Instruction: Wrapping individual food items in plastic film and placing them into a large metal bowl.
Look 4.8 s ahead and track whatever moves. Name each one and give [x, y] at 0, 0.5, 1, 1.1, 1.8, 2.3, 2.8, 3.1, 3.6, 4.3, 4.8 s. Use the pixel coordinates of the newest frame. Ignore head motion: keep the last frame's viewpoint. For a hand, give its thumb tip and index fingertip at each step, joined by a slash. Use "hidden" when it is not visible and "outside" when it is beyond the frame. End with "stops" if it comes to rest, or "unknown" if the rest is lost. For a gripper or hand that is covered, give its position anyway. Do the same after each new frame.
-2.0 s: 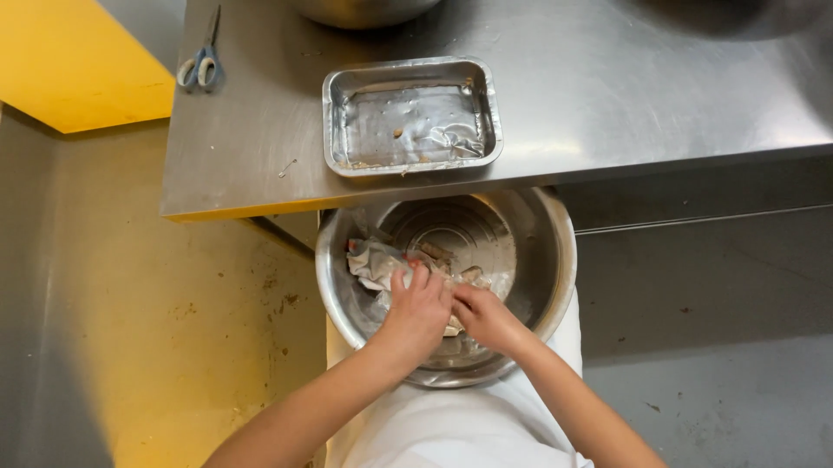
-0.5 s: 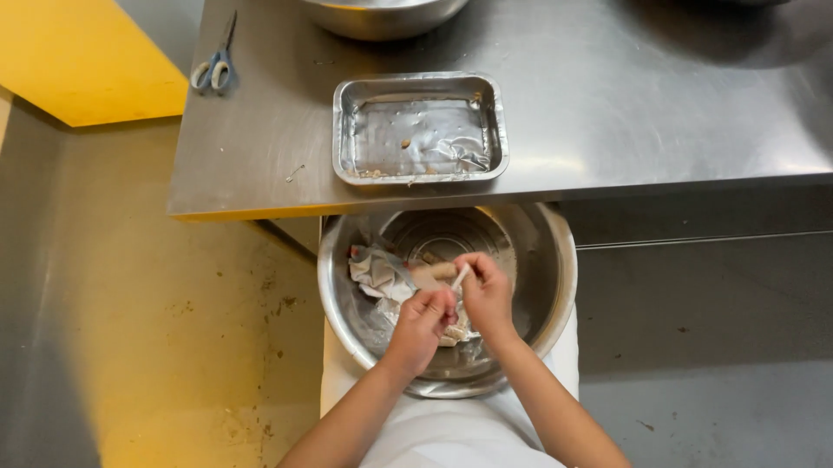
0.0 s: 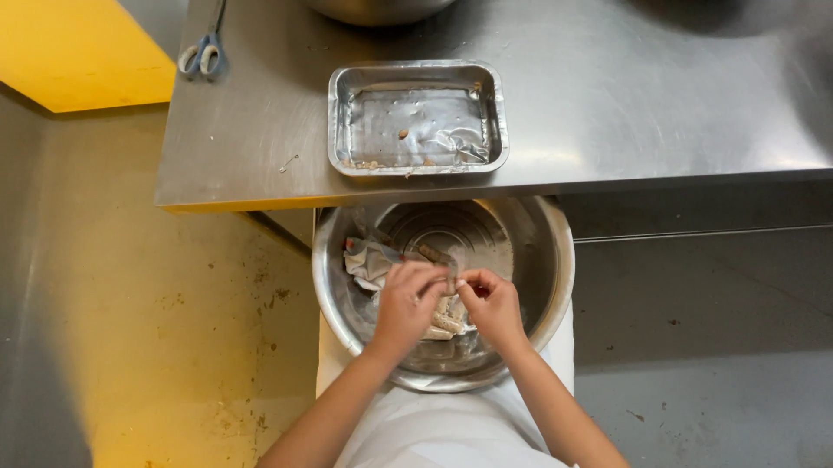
patterned white cloth: [368, 264] [368, 264] [368, 264] [368, 264] [423, 327] [410, 301] stops
film-wrapped food roll: [450, 279] [448, 334] [453, 331] [456, 337] [425, 329] hidden hidden hidden hidden hidden hidden
film-wrapped food roll: hidden hidden hidden hidden hidden [442, 283] [436, 293] [455, 280] [452, 312] [498, 296] [512, 297]
left hand: [450, 284]/[450, 274] [446, 326]/[445, 320] [452, 316]/[453, 311] [446, 297]/[447, 291] [420, 318]/[428, 309] [410, 317]/[414, 301] [443, 260]/[441, 242] [448, 249]/[452, 237] [402, 235]/[411, 228] [460, 276]/[455, 266] [379, 212]/[390, 159]
right hand: [457, 288]/[455, 284] [451, 323]/[455, 313] [457, 320]/[449, 320] [455, 307]/[444, 309] [428, 324]/[423, 333] [440, 282]/[440, 269] [439, 260]/[431, 263] [462, 249]/[452, 251] [445, 286]/[435, 298] [499, 297]/[493, 311] [522, 295]/[506, 300]

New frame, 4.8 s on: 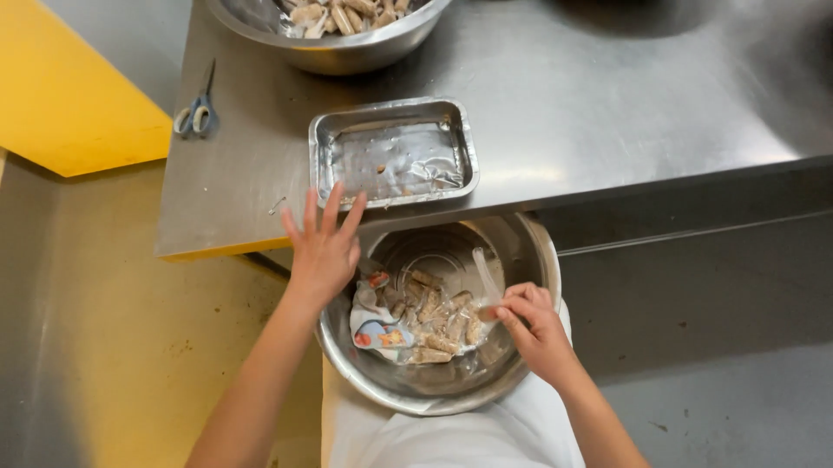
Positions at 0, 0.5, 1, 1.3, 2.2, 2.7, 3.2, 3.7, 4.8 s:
patterned white cloth: [377, 322] [377, 322] [377, 322] [377, 322] [383, 321] [399, 329] [390, 311] [378, 327] [378, 327]
film-wrapped food roll: [491, 313] [430, 304] [442, 326] [441, 327] [454, 362] [414, 338] hidden hidden hidden
film-wrapped food roll: hidden hidden hidden hidden hidden hidden [431, 297] [441, 313] [457, 327]
left hand: [360, 244]/[364, 195] [439, 323]/[447, 317] [447, 323]/[448, 313] [434, 328]/[438, 326] [394, 348]/[393, 338] [405, 321]/[412, 327] [404, 336]/[407, 316] [439, 312]/[444, 293] [443, 323]/[458, 295]
right hand: [500, 310]/[486, 316] [450, 298]/[450, 299] [454, 317]/[450, 319] [452, 321]/[450, 316] [447, 331]/[439, 341] [416, 345]/[415, 353] [425, 297]/[436, 290] [448, 297]/[446, 292] [445, 305]/[440, 320]

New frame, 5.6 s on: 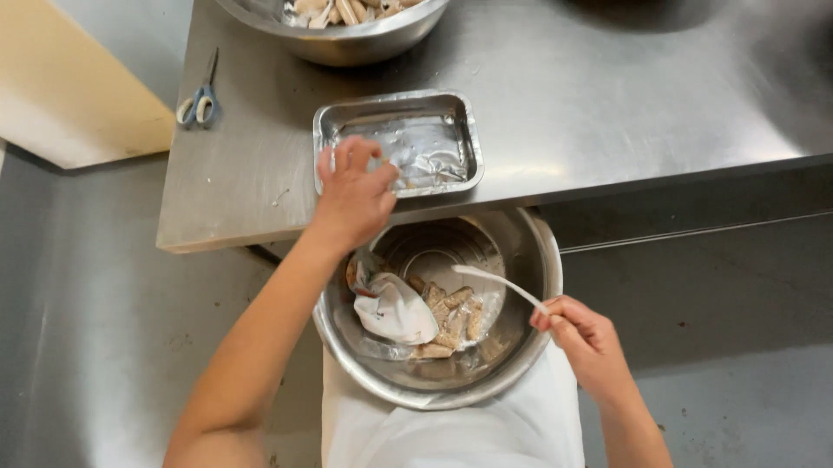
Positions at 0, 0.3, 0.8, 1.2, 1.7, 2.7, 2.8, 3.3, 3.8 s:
film-wrapped food roll: [552, 321] [509, 310] [428, 320] [408, 339] [428, 314] [435, 300] [433, 309] [447, 316] [447, 318]
short piece of white string: hidden hidden hidden hidden [299, 198] [436, 279] [443, 289] [289, 197] [289, 197]
left hand: [383, 200]/[397, 181] [374, 257]/[384, 217] [411, 292]/[417, 300] [296, 202]/[285, 205] [288, 218]/[296, 204] [432, 290]/[432, 287] [420, 281]/[419, 273] [357, 248]/[363, 241] [444, 318]/[449, 317]
right hand: [547, 317]/[537, 334] [498, 305]/[495, 311] [435, 296]/[432, 293] [419, 323]/[418, 323] [444, 303]/[442, 303] [450, 287]/[447, 285] [449, 291]/[447, 290] [459, 308]/[457, 313] [456, 314]/[448, 310]

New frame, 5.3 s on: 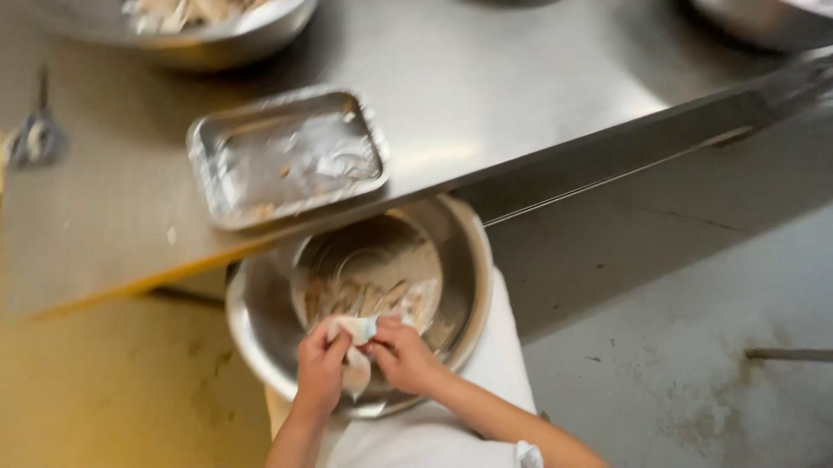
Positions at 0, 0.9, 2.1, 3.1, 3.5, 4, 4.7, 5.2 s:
patterned white cloth: [353, 346] [284, 335] stops
film-wrapped food roll: hidden [412, 307] [386, 322] [366, 331] [357, 334] [368, 335] [358, 309] [389, 331]
short piece of white string: [177, 225] [177, 225] [177, 225] [177, 225] [177, 225] [186, 226] [360, 289] hidden
left hand: [350, 335]/[356, 328] [324, 271]/[327, 249] [378, 323]/[375, 315] [369, 320]/[372, 307] [344, 302]/[357, 308] [196, 251]/[179, 224] [343, 301]/[340, 305] [246, 244]/[246, 232]
right hand: [368, 348]/[364, 355] [409, 293]/[410, 291] [384, 317]/[387, 330] [367, 309]/[371, 314] [365, 306]/[364, 309] [386, 316]/[385, 319] [367, 286]/[365, 291] [393, 307]/[390, 305]

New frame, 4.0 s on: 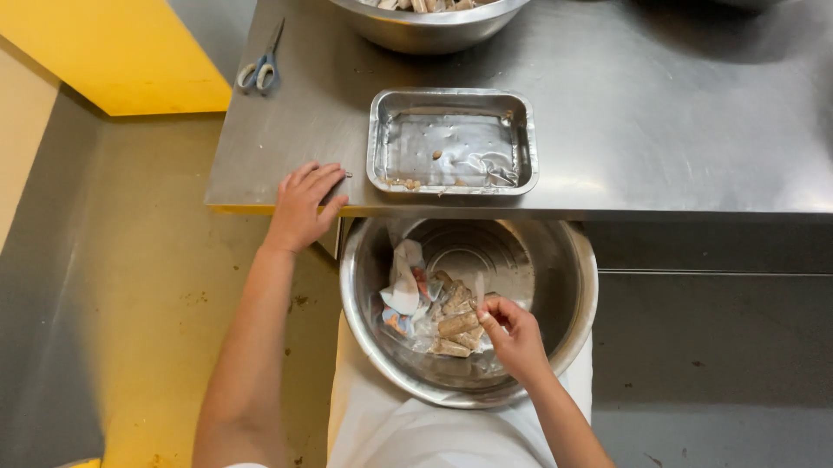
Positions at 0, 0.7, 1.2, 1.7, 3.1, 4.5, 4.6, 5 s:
patterned white cloth: [405, 289] [405, 289] [405, 289] [405, 289] [432, 310] [403, 297] stops
film-wrapped food roll: [458, 325] [461, 297] [478, 330] [474, 338] [427, 334] hidden hidden hidden
short piece of white string: [346, 175] [469, 280] hidden hidden hidden hidden hidden hidden
left hand: [347, 198]/[343, 172] [456, 284]/[452, 287] [387, 206]/[391, 196] [466, 328]/[464, 325] [419, 298]/[422, 310] [436, 246]/[444, 266] [425, 247]/[430, 248] [464, 331]/[467, 321]
right hand: [481, 314]/[479, 316] [473, 280]/[469, 284] [489, 308]/[488, 306] [476, 323]/[475, 312] [429, 330]/[425, 335] [467, 323]/[456, 330] [469, 320]/[459, 333] [470, 324]/[468, 340]

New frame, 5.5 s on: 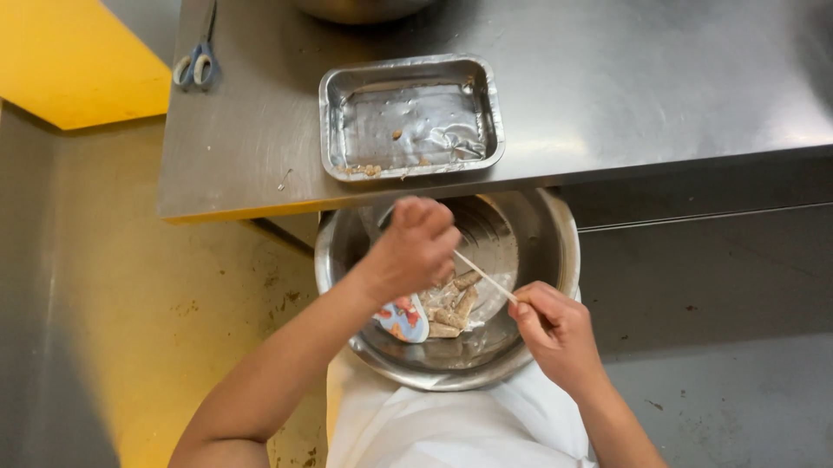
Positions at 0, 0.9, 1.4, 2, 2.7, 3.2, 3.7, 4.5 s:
patterned white cloth: [404, 319] [404, 319] [404, 319] [404, 319] [392, 300] [386, 311] [399, 310] [399, 310]
film-wrapped food roll: [523, 309] [429, 287] [447, 311] [445, 333] [453, 333] [404, 340] [392, 201] hidden
left hand: [442, 247]/[435, 249] [418, 282]/[426, 291] [443, 309]/[443, 300] [440, 332]/[443, 324] [407, 305]/[404, 300] [370, 273]/[371, 275] [378, 235]/[380, 206] [419, 247]/[430, 252]
right hand: [521, 303]/[512, 317] [449, 268]/[445, 273] [451, 305]/[448, 302] [444, 333]/[447, 325] [450, 310]/[442, 310] [409, 324]/[403, 327] [441, 306]/[442, 296] [440, 288]/[428, 289]

